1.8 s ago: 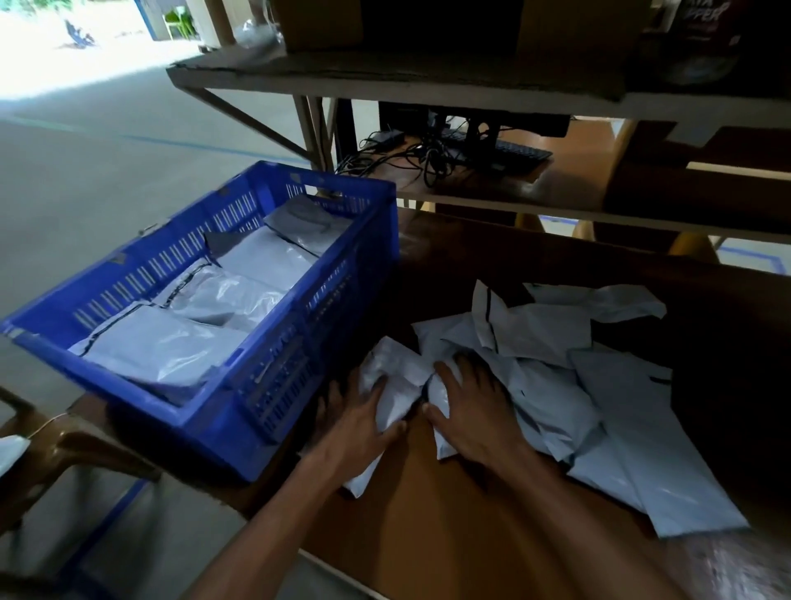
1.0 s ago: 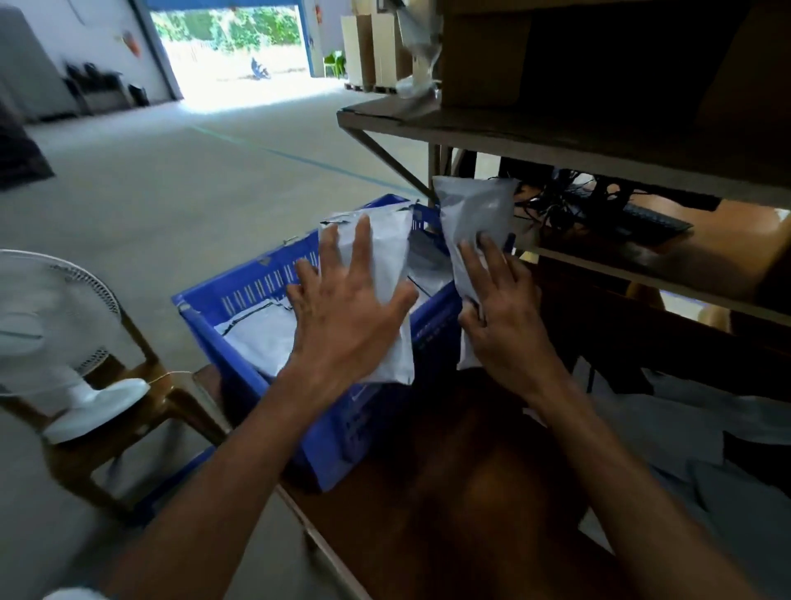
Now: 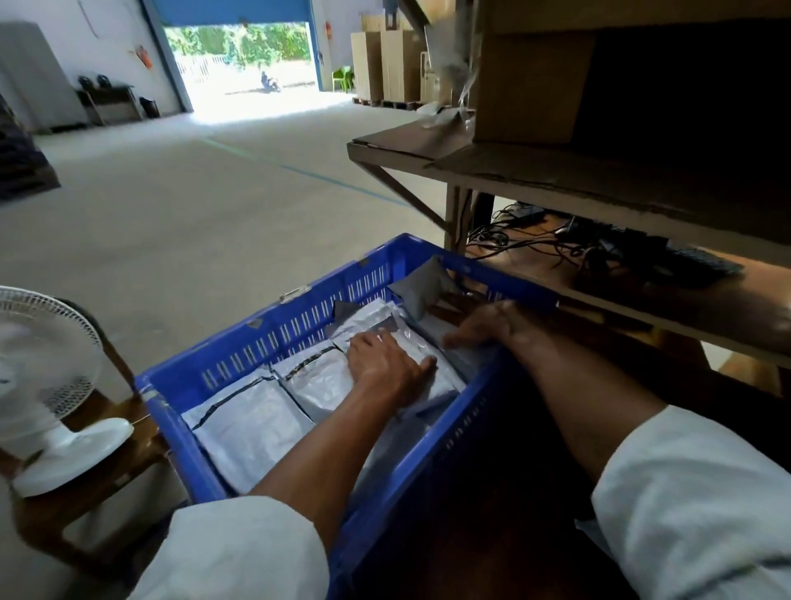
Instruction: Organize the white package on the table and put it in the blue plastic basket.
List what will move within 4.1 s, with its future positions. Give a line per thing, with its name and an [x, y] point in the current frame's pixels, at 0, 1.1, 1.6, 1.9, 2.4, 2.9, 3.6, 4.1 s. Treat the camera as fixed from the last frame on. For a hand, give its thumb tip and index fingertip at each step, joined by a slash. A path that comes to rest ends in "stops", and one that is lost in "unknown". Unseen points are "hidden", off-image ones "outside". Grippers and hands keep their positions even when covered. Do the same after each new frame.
white plastic package: [402, 353] [413, 383] stops
grey-white plastic package: [439, 303] [450, 319] stops
white package with black stripe: hidden [746, 575] [555, 490] [550, 474] [541, 504] [381, 344] [271, 425] [262, 419]
wrinkled white package: hidden outside outside outside outside [546, 395] [326, 390] [363, 419]
left hand: [434, 357]/[378, 333] [675, 534]/[679, 501] [529, 518]/[502, 477] [579, 536]/[561, 467] [572, 539]/[561, 476] [407, 380]/[382, 301] [327, 454]/[282, 398] [376, 394]/[354, 338]
right hand: [439, 358]/[455, 320] outside/[708, 597] [640, 591]/[656, 542] [633, 597]/[640, 535] [640, 599]/[629, 537] [542, 381]/[529, 316] [321, 420]/[305, 387] [401, 362]/[392, 337]

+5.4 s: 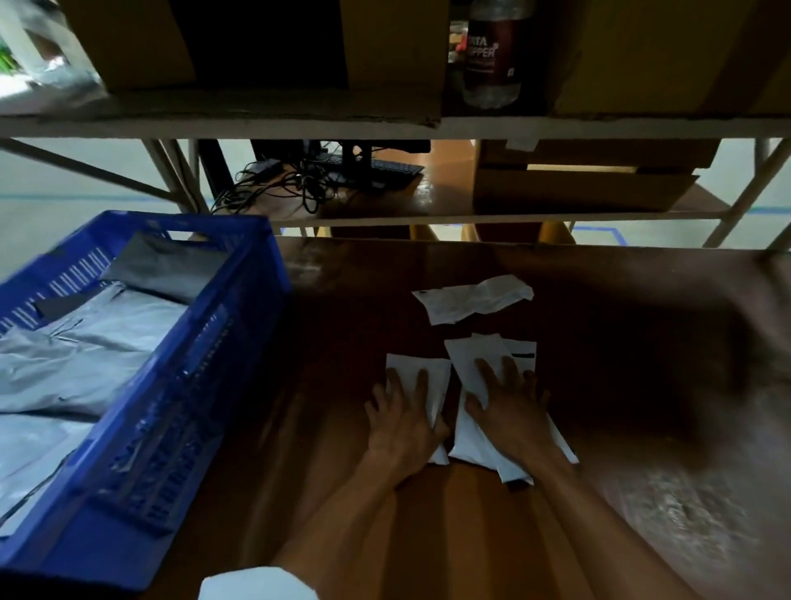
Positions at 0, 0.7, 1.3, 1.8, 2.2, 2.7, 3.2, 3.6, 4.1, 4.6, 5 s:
flat white package: [418, 402] [52, 286] [151, 323] [170, 327] [129, 322] stops
long grey-white package: [507, 398] [177, 240] [170, 269] [161, 265] stops
flat white package with black stripe: [484, 443] [484, 443] [484, 443] [484, 443] [484, 443] [499, 394] [504, 370] [458, 388] [454, 396] [402, 363] [26, 241]
narrow crumpled white package: [473, 298] [473, 298] [473, 298] [473, 298] [473, 298] [484, 294] [433, 314] [381, 369] [372, 396] [313, 379] outside
left hand: [447, 416]/[419, 369] [92, 279]/outside [144, 306]/[81, 301] [146, 288]/[105, 279] [299, 292]/[289, 258] [455, 331]/[455, 285] [419, 362]/[413, 333] [383, 382]/[361, 347] [400, 380]/[386, 339] [335, 342]/[322, 293] outside
right hand: [467, 395]/[481, 358] [163, 237]/[141, 201] [163, 294]/[150, 265] [163, 259]/[153, 246] [372, 284]/[364, 276] [476, 383]/[492, 356] [486, 368]/[485, 340] [435, 385]/[438, 353] [431, 404]/[435, 369] [408, 373]/[393, 342] [89, 261]/[51, 231]

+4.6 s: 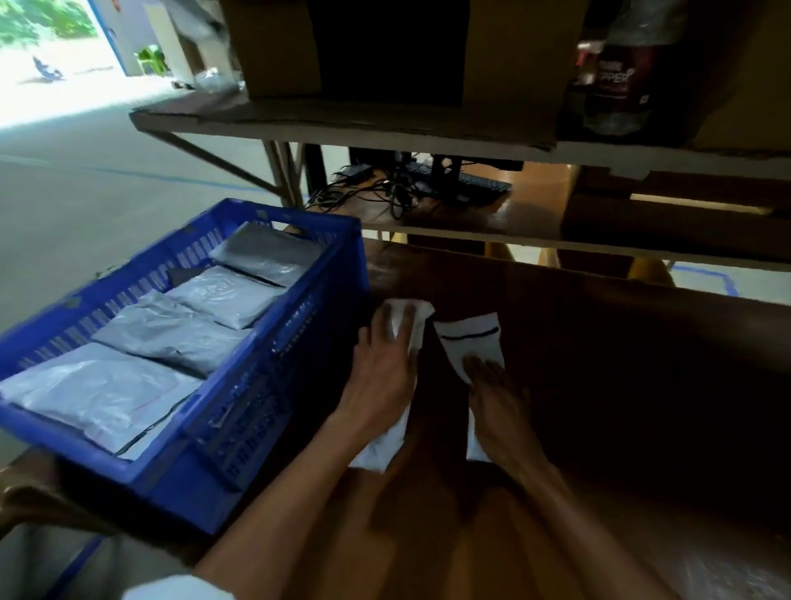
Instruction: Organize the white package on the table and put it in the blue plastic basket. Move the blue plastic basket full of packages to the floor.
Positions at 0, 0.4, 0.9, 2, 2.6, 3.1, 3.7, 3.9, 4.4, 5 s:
blue plastic basket: [198, 359] [198, 359] [198, 359] [178, 368] [167, 364] [189, 379] outside outside hidden hidden
flat white package with black stripe: [480, 384] [205, 222] [206, 303] hidden hidden hidden hidden hidden hidden hidden
narrow crumpled white package: [393, 381] [101, 330] [134, 364] [49, 381] stops
left hand: [414, 349]/[409, 300] [142, 269]/[108, 251] [185, 336]/[131, 310] [123, 278]/[123, 248] [114, 299]/[132, 254] [122, 304]/[151, 262] [254, 429]/[326, 372] outside unknown
right hand: [477, 394]/[467, 359] [225, 242]/[201, 212] [198, 328]/[191, 308] [256, 273]/[284, 248] [245, 344]/[280, 290] [272, 378]/[318, 314] outside unknown

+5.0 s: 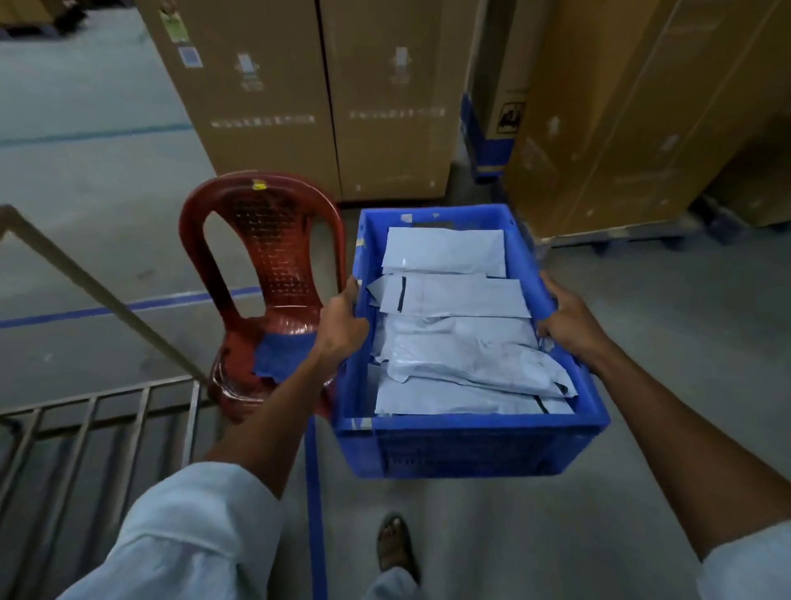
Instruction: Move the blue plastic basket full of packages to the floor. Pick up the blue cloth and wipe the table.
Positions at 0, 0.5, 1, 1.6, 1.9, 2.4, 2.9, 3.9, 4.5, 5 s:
blue plastic basket: [460, 340] [446, 349] [429, 361] [427, 362] [423, 360] [423, 360] [423, 360] [423, 360] hidden hidden
blue cloth: [284, 355] [284, 355] [284, 355] [284, 355] [284, 355] [284, 355] [293, 364] outside hidden hidden
left hand: [352, 327]/[360, 279] [387, 347]/[390, 317] [390, 367]/[382, 348] [393, 378]/[386, 359] [382, 384]/[386, 375] [284, 360]/[287, 353] [285, 364]/[282, 345] outside unknown
right hand: [543, 328]/[546, 273] [493, 348]/[492, 317] [462, 362]/[464, 337] [466, 370]/[463, 351] [440, 371]/[427, 366] [321, 344]/[309, 341] [307, 354]/[297, 342] [49, 363]/outside unknown

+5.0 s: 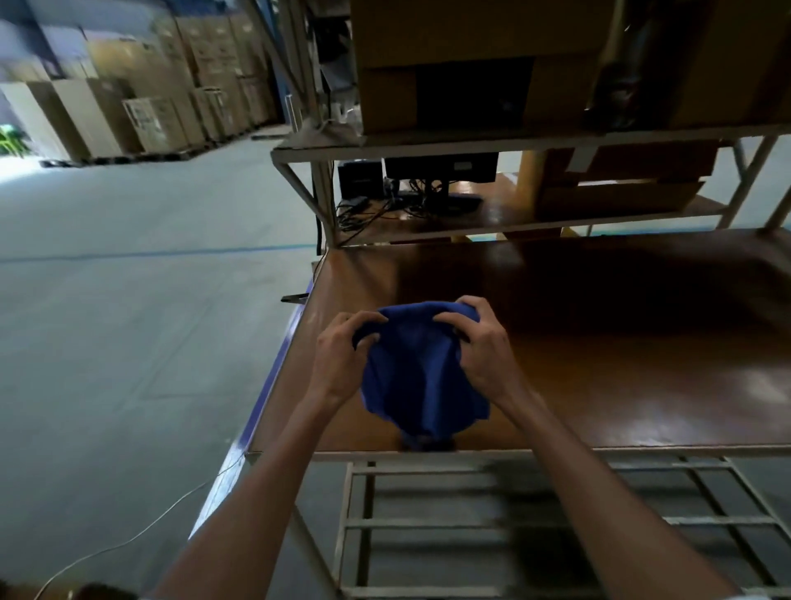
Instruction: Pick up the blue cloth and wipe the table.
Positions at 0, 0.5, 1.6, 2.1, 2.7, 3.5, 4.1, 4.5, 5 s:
blue cloth: [420, 371] [411, 358] [405, 288] [367, 265] [403, 271] [400, 304] [342, 309] [394, 313] [444, 352]
left hand: [372, 337]/[381, 320] [386, 352]/[374, 330] [348, 290]/[337, 279] [347, 292]/[337, 280] [348, 293]/[338, 280] [339, 334]/[325, 318] [332, 339]/[317, 323] [332, 340]/[317, 324] [328, 353]/[315, 333]
right hand: [455, 337]/[440, 317] [393, 343]/[396, 324] [394, 277]/[411, 269] [346, 255]/[356, 245] [382, 267]/[388, 260] [385, 287]/[388, 278] [320, 301]/[322, 286] [371, 296]/[386, 285] [413, 340]/[425, 321]

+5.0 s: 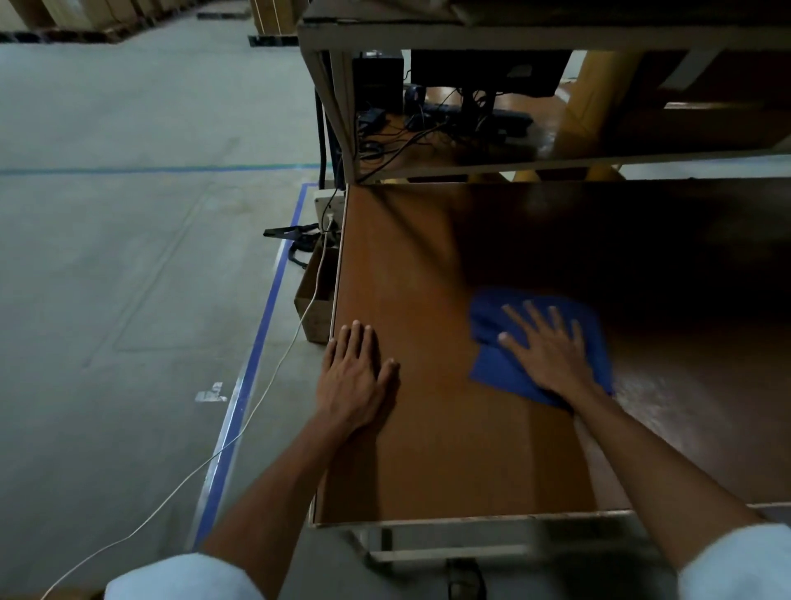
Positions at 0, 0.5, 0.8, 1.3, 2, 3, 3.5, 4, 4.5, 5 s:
blue cloth: [538, 346] [434, 363] [438, 367] [501, 441] [462, 472] [590, 416] [611, 319] [574, 274] [552, 216] [520, 205]
left hand: [393, 357]/[366, 323] [369, 400]/[341, 361] [359, 396]/[334, 361] [363, 413]/[337, 370] [356, 417]/[356, 382] [447, 358]/[425, 321] [505, 295]/[482, 274] [511, 263]/[487, 245] [501, 240]/[487, 223] [503, 240]/[490, 223]
right hand: [505, 336]/[513, 305] [405, 357]/[408, 321] [404, 364]/[406, 327] [454, 437]/[462, 388] [419, 480]/[418, 427] [555, 399]/[559, 362] [584, 307]/[581, 277] [559, 262]/[554, 242] [534, 212]/[536, 199] [508, 204]/[497, 191]

